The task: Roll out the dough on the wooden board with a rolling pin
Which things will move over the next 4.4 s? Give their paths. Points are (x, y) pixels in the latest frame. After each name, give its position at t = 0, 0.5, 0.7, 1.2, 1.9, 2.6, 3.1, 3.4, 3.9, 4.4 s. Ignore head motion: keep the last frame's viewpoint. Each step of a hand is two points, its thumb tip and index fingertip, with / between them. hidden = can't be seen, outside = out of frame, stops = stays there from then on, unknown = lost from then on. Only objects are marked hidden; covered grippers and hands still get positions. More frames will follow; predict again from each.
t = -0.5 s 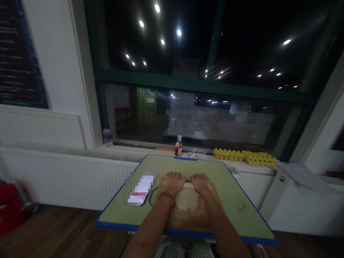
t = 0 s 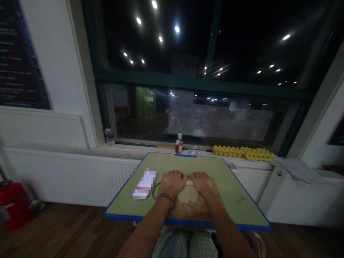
wooden rolling pin: (188, 183) (189, 186) (189, 187) (189, 188) (188, 193) (188, 192) (188, 186) (188, 189) (189, 197) (188, 191)
left hand: (185, 176)/(182, 179) (185, 181)/(184, 180) (185, 185)/(183, 179) (183, 188)/(184, 181) (183, 200)/(183, 188) (185, 198)/(183, 186) (186, 186)/(184, 178) (185, 191)/(184, 184) (185, 211)/(184, 194) (187, 195)/(183, 183)

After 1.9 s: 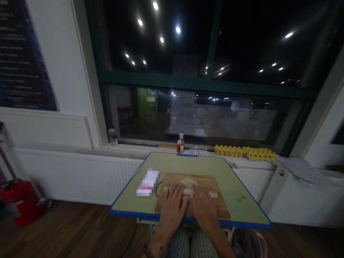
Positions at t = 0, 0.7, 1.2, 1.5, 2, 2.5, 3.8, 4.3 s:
wooden rolling pin: (190, 192) (190, 191) (189, 185) (190, 188) (190, 195) (190, 190) (190, 193) (189, 184)
left hand: (184, 199)/(185, 187) (187, 197)/(185, 185) (188, 185)/(185, 177) (187, 189)/(185, 183) (186, 209)/(185, 193) (188, 194)/(185, 182) (187, 207)/(186, 190) (189, 184)/(186, 176)
right hand: (193, 199)/(190, 188) (194, 195)/(191, 186) (192, 183)/(191, 177) (193, 189)/(190, 183) (192, 205)/(192, 192) (194, 190)/(191, 182) (192, 201)/(194, 188) (191, 178)/(190, 174)

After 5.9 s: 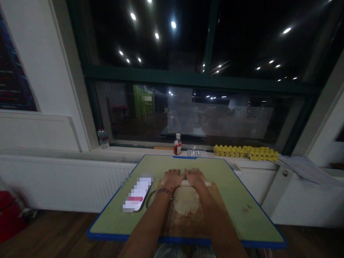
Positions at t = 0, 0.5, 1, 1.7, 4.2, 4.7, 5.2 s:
wooden rolling pin: (186, 183) (186, 183) (186, 186) (188, 192) (187, 183) stops
right hand: (186, 171)/(186, 172) (185, 173)/(186, 172) (188, 181)/(185, 177) (189, 185)/(188, 182) (186, 172)/(188, 173) (185, 178)/(187, 176) unknown

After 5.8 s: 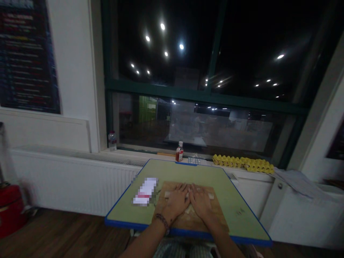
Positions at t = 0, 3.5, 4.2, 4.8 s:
left hand: (189, 196)/(189, 187) (182, 180)/(180, 184) stops
right hand: (192, 194)/(190, 187) (191, 183)/(193, 185) (193, 187)/(194, 183) (192, 188)/(194, 183)

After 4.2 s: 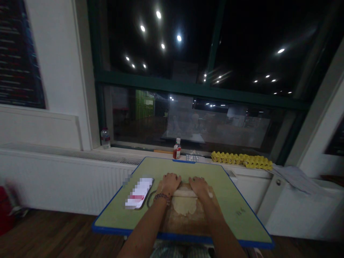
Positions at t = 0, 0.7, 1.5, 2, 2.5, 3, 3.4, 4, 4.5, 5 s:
wooden rolling pin: (186, 193) (186, 194) (187, 199) (187, 202) stops
left hand: (180, 176)/(177, 182) (179, 178)/(177, 182) (182, 189)/(178, 184) (183, 196)/(181, 191) (184, 198)/(181, 195) (183, 198)/(180, 196) stops
right hand: (191, 187)/(192, 182) (190, 188)/(192, 182) (193, 189)/(194, 185) (194, 193)/(195, 190) (195, 196)/(197, 194) (195, 197)/(197, 197) (195, 195)/(196, 194) (197, 196)/(197, 197) stops

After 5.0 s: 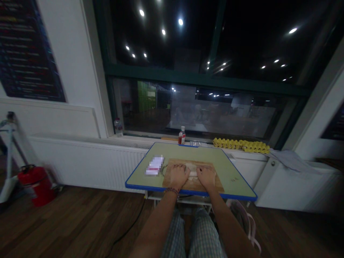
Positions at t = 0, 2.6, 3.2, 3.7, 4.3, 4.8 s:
wooden rolling pin: (192, 173) (190, 169) (190, 168) stops
left hand: (187, 169)/(185, 170) (189, 162)/(186, 163) (188, 157)/(184, 161) (186, 154)/(183, 158) (185, 152)/(182, 156) (185, 151)/(182, 155)
right hand: (199, 168)/(199, 170) (197, 163)/(196, 164) (196, 159)/(197, 162) (195, 156)/(196, 158) (195, 154)/(195, 156) (196, 153)/(195, 156)

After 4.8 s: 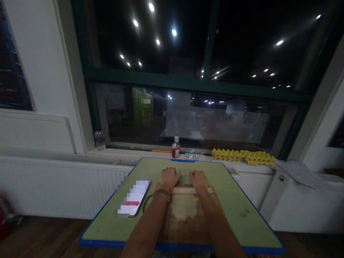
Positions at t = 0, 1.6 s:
left hand: (179, 170)/(175, 175) (178, 180)/(174, 183)

